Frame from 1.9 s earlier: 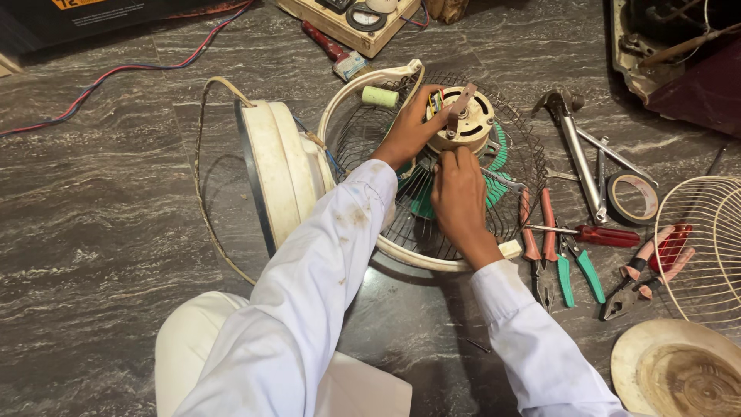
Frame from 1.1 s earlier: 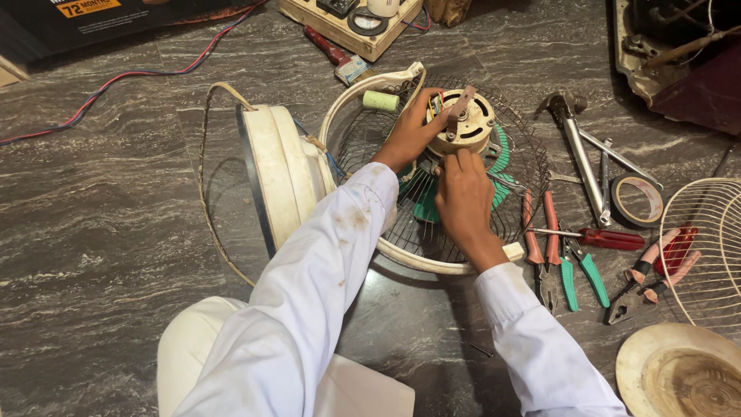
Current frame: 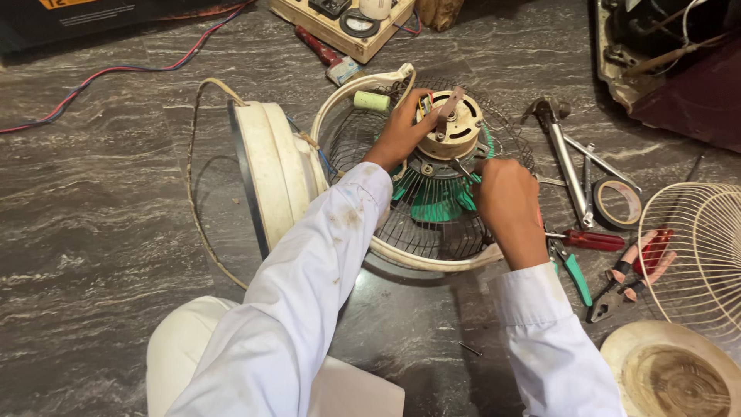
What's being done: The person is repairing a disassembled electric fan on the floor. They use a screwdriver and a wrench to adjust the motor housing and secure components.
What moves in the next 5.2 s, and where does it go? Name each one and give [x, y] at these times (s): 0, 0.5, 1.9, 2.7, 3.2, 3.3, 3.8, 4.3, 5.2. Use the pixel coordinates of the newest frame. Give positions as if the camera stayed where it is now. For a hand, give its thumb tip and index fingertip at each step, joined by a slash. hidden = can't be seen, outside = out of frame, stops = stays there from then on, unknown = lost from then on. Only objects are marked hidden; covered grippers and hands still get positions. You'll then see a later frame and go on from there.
small silver open-ended wrench: [468, 173] [442, 209] [408, 193] [403, 194] [445, 177] [445, 175] [454, 165] hidden hidden
right hand: [473, 187]/[477, 176] [441, 199]/[438, 198] [416, 187]/[411, 189] [412, 185]/[406, 190] [452, 175]/[450, 181] [456, 176]/[456, 180] [457, 162]/[467, 151] [450, 145]/[438, 133] [454, 179]/[446, 166]

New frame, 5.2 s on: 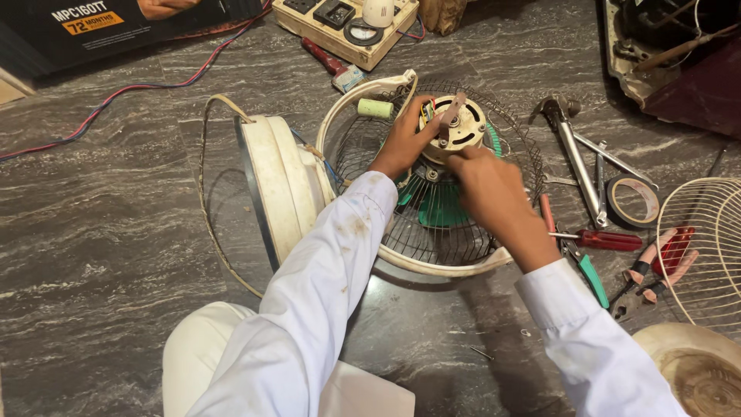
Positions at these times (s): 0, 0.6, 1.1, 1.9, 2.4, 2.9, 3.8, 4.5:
small silver open-ended wrench: hidden [506, 193] [506, 193] [506, 194] [482, 187] [492, 193] [434, 211] [463, 193]
right hand: [464, 181]/[455, 168] [434, 175]/[446, 175] [431, 175]/[438, 172] [430, 175]/[439, 173] [476, 174]/[471, 165] [507, 198]/[508, 186] [434, 206]/[440, 217] [458, 187]/[455, 193]

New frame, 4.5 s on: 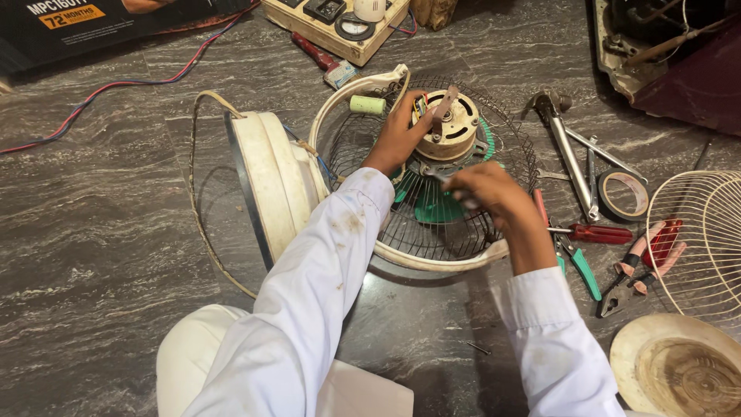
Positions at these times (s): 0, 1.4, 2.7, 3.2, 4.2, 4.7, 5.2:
small silver open-ended wrench: [456, 189] [434, 198] [429, 200] [457, 167] hidden hidden hidden
right hand: [451, 182]/[448, 189] [436, 196]/[435, 185] [427, 196]/[424, 203] [469, 159]/[469, 160] [450, 157]/[442, 144] [441, 150]/[437, 142] [444, 160]/[435, 142]

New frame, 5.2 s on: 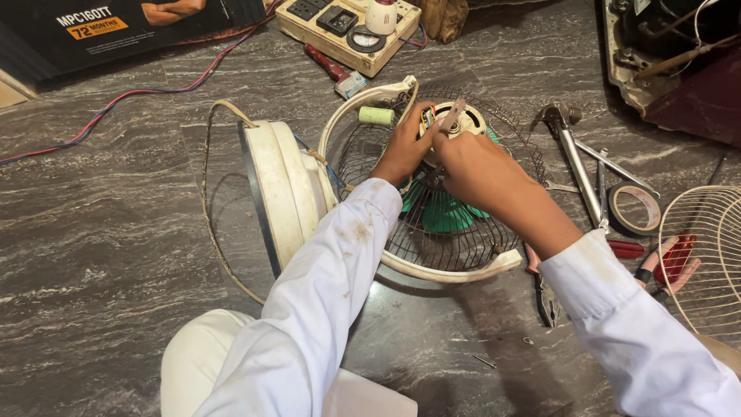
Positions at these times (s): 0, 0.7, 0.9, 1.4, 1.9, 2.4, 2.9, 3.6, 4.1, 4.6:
left hand: [439, 123]/[433, 107] [439, 123]/[432, 106] [440, 122]/[432, 106] [440, 123]/[433, 107] [438, 122]/[431, 105] [440, 123]/[433, 106] [438, 123]/[432, 106] [427, 107]/[426, 100] [433, 106]/[429, 98] [435, 107]/[430, 103]
right hand: [452, 170]/[444, 152] [458, 171]/[445, 162] [455, 176]/[440, 165] [469, 165]/[468, 167] [463, 168]/[461, 163] [466, 169]/[453, 160] [510, 159]/[507, 151] [516, 229]/[520, 223] [498, 223]/[477, 193] [458, 196]/[451, 189]

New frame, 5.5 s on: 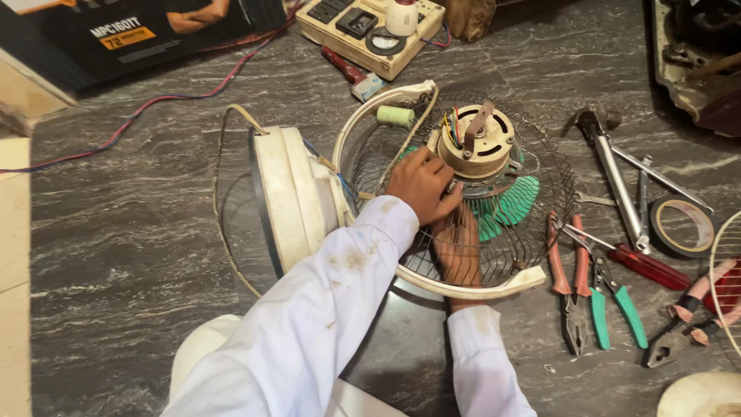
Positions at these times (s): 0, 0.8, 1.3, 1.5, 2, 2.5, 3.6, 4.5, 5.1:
right hand: [461, 199]/[453, 194] [452, 197]/[442, 194] [452, 195]/[443, 191] [453, 194]/[444, 190] [455, 196]/[447, 192] [459, 197]/[450, 192] [459, 199]/[450, 195] [440, 204]/[435, 192] [447, 199]/[439, 195]

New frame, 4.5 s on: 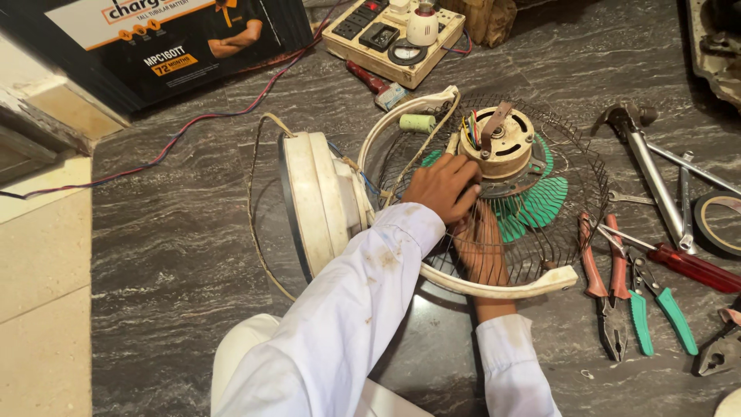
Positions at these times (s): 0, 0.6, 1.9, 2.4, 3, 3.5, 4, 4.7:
right hand: [467, 210]/[462, 198] [474, 205]/[465, 200] [485, 201]/[475, 196] [487, 198]/[477, 189] [479, 200]/[469, 193] [482, 201]/[471, 194] stops

